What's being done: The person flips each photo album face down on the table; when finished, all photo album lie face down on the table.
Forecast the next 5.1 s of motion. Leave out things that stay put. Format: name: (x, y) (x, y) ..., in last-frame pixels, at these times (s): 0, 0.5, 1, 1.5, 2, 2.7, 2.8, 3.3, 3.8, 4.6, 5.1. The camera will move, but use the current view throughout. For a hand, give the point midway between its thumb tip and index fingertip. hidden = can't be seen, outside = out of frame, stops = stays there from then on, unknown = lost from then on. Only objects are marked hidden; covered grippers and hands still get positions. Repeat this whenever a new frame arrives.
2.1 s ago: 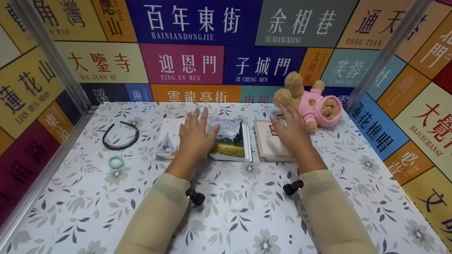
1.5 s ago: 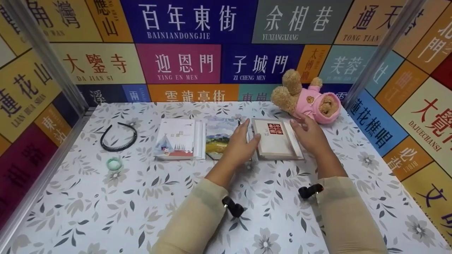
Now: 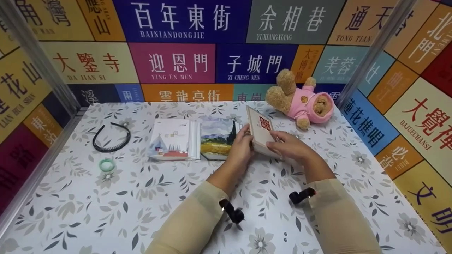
beige photo album with red seal: (263, 133) (262, 129) (268, 130) (272, 132) (272, 139) stops
left hand: (256, 126) (265, 123) (267, 127) (269, 135) (265, 138) (263, 135) (262, 133) (236, 119) (202, 116) (206, 133) (208, 123)
right hand: (272, 133) (272, 116) (278, 117) (286, 119) (296, 129) (296, 128) (297, 126) (269, 118) (240, 115) (236, 128) (231, 129)

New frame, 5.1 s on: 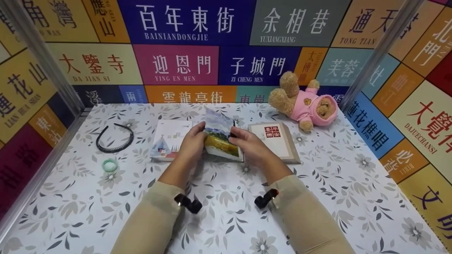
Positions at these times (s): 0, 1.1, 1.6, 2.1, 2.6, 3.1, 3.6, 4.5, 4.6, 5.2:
left hand: (211, 125) (220, 121) (221, 124) (216, 127) (210, 124) (207, 123) (207, 123) (177, 114) (168, 114) (154, 120)
right hand: (234, 130) (234, 120) (239, 121) (251, 121) (258, 119) (256, 119) (255, 118) (217, 120) (208, 122) (192, 128)

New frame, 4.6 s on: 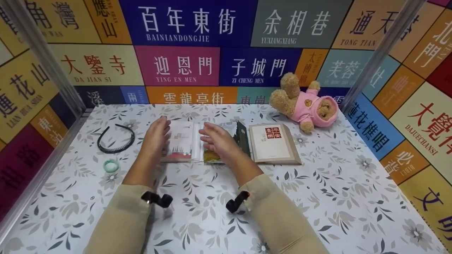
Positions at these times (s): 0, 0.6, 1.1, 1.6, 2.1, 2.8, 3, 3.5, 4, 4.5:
white and light blue photo album: (177, 141) (177, 141) (177, 141) (172, 139) (178, 134) (184, 134) (183, 135) (184, 136) (181, 139) (178, 142)
left hand: (170, 115) (156, 121) (162, 134) (158, 131) (172, 115) (186, 122) (184, 120) (176, 126) (167, 128) (159, 125)
right hand: (209, 122) (193, 129) (194, 132) (190, 135) (191, 128) (194, 123) (194, 124) (197, 127) (203, 130) (203, 129)

